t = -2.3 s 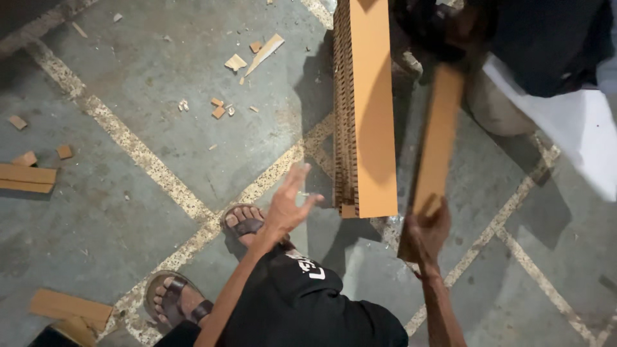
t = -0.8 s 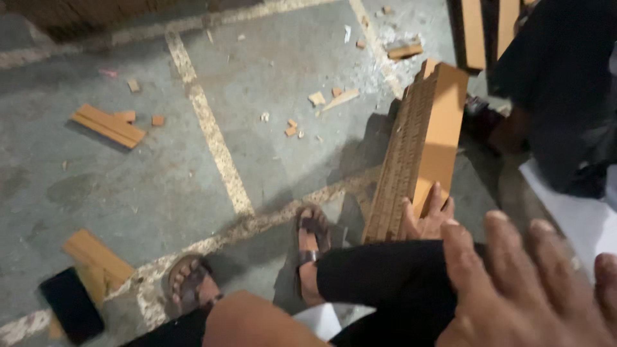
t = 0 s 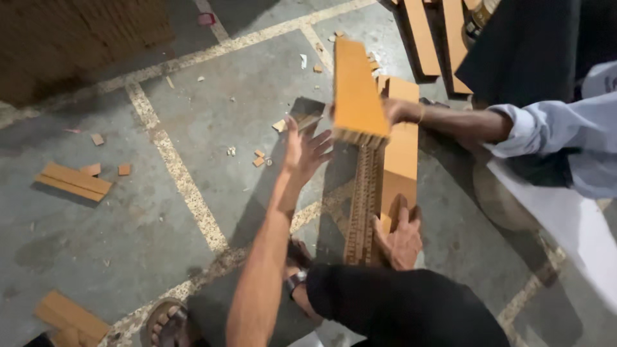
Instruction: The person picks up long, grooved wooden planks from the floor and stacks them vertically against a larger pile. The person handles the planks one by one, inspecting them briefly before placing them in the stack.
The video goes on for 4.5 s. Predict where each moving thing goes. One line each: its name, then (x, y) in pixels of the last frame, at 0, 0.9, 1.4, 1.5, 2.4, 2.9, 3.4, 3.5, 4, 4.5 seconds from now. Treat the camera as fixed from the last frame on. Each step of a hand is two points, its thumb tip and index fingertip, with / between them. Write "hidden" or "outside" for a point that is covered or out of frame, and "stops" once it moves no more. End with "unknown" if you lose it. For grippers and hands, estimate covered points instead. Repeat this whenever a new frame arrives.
long honeycomb cardboard plank: (400, 164) (426, 163) (267, 150) (263, 155) (233, 98) (216, 75) (204, 108) (208, 112) (232, 125) (243, 126)
long honeycomb cardboard plank: (358, 92) (256, 136) (248, 156) (249, 158) (215, 104) (198, 81) (181, 117) (189, 119) (215, 130) (226, 130)
left hand: (287, 123)/(315, 124) (255, 171)/(277, 158) (232, 153)/(262, 137) (233, 147)/(257, 131) (232, 118)/(232, 103) (234, 126)/(222, 102) (173, 99)/(145, 51) (193, 112)/(159, 61) (209, 124)/(179, 77) (221, 125)/(189, 79)
right hand: (399, 222)/(403, 196) (399, 227)/(422, 204) (277, 176)/(281, 132) (269, 176)/(271, 130) (266, 162)/(262, 121) (267, 171)/(263, 120) (281, 200)/(256, 116) (263, 177)/(240, 73) (213, 119)/outside (223, 117)/outside

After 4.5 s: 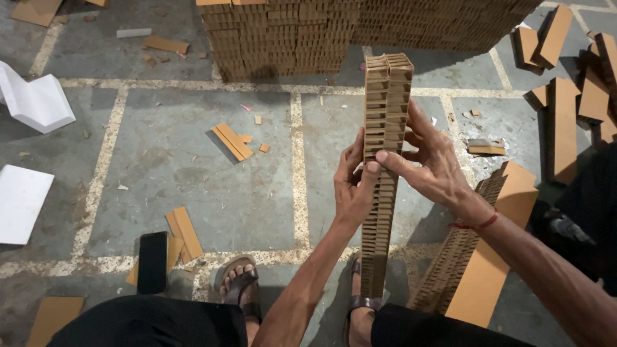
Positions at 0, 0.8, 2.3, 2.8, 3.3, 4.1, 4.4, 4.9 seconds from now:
long honeycomb cardboard plank: (389, 169) (386, 172) (360, 243) (370, 252) (359, 226) (346, 189) (344, 199) (339, 204)
long honeycomb cardboard plank: (372, 169) (368, 172) (344, 244) (357, 252) (345, 228) (342, 192) (345, 191) (339, 196)
right hand: (383, 157)/(406, 92) (380, 158)/(396, 100) (377, 308)/(387, 254) (372, 313)/(389, 263) (362, 303)/(384, 256) (375, 238)/(375, 223) (386, 215)/(377, 193) (378, 224)/(380, 196)

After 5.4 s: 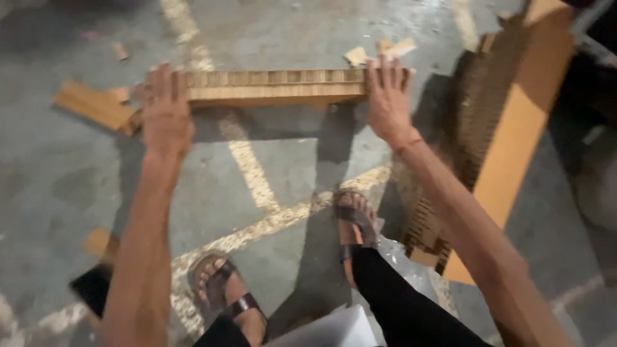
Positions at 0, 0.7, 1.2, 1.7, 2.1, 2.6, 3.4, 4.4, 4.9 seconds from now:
long honeycomb cardboard plank: (275, 93) (285, 94) (285, 91) (297, 93) (297, 96) (298, 96) (299, 98) (287, 84) (293, 87)
long honeycomb cardboard plank: (275, 77) (286, 80) (286, 77) (295, 79) (295, 82) (295, 82) (296, 84) (292, 110) (299, 112)
left hand: (183, 113)/(178, 74) (188, 105)/(172, 82) (174, 108)/(173, 95) (175, 110)/(163, 89) (175, 117)/(160, 92) (170, 119)/(149, 78) (163, 118)/(153, 82) (145, 73)/(150, 81) (158, 81)/(161, 88)
right hand: (380, 104)/(373, 61) (395, 95)/(412, 69) (398, 97)/(408, 72) (392, 102)/(399, 91) (387, 102)/(396, 83) (393, 103)/(406, 73) (392, 102)/(403, 74) (412, 79)/(402, 84) (419, 91)/(414, 88)

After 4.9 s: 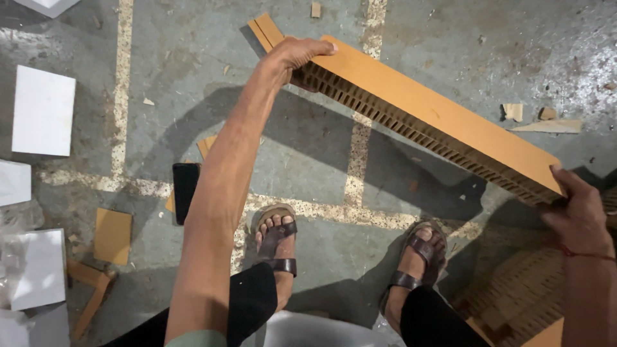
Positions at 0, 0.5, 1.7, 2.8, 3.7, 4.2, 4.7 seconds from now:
long honeycomb cardboard plank: (436, 111) (426, 107) (412, 110) outside outside outside hidden
long honeycomb cardboard plank: (426, 135) (409, 130) (394, 134) outside outside outside hidden
left hand: (334, 49)/(327, 55) (322, 43)/(309, 41) (317, 50)/(304, 50) (451, 152)/(439, 119) outside outside outside
right hand: (555, 179)/(550, 173) (588, 175)/(562, 169) (568, 184)/(552, 181) (467, 155)/(454, 150) (375, 206)/(378, 177) (369, 208)/(371, 180) (372, 214)/(373, 188)

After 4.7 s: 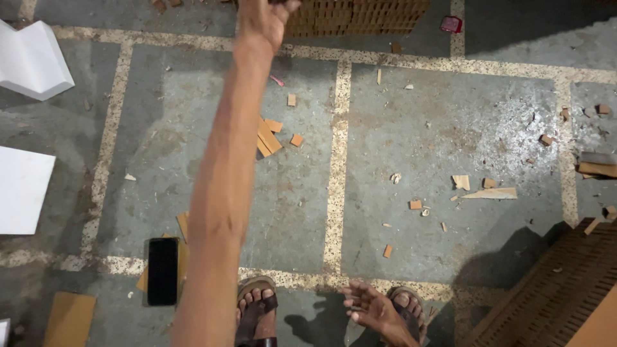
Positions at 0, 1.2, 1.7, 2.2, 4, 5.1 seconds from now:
right hand: (354, 315)/(352, 286) (369, 321)/(362, 293) (368, 323)/(362, 298) (394, 338)/(397, 308) unknown

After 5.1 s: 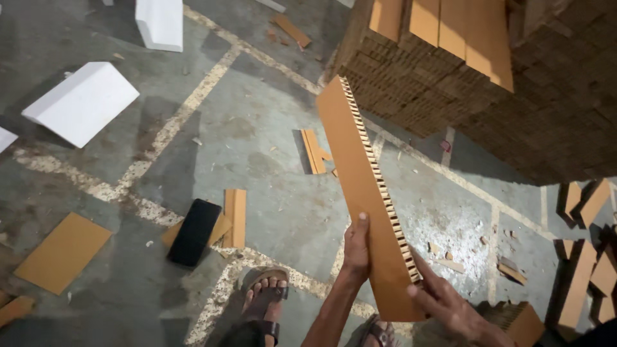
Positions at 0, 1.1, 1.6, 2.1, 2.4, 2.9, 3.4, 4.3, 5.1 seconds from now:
long honeycomb cardboard plank: (368, 198) (372, 258) (363, 262) (364, 261) (363, 262) (366, 264) (368, 266) (376, 220) (434, 279)
long honeycomb cardboard plank: (521, 326) (521, 326) (521, 326) (521, 326) (521, 326) (519, 346) outside outside outside
left hand: (363, 213)/(381, 214) (351, 271)/(362, 293) (338, 278)/(351, 302) (343, 276)/(355, 304) (342, 277)/(354, 305) (346, 276)/(357, 303) (346, 281)/(356, 309) (359, 264)/(374, 283) (372, 298)/(368, 301)
right hand: (416, 292)/(412, 258) outside outside outside outside outside outside (398, 345)/(415, 327) (393, 331)/(421, 327)

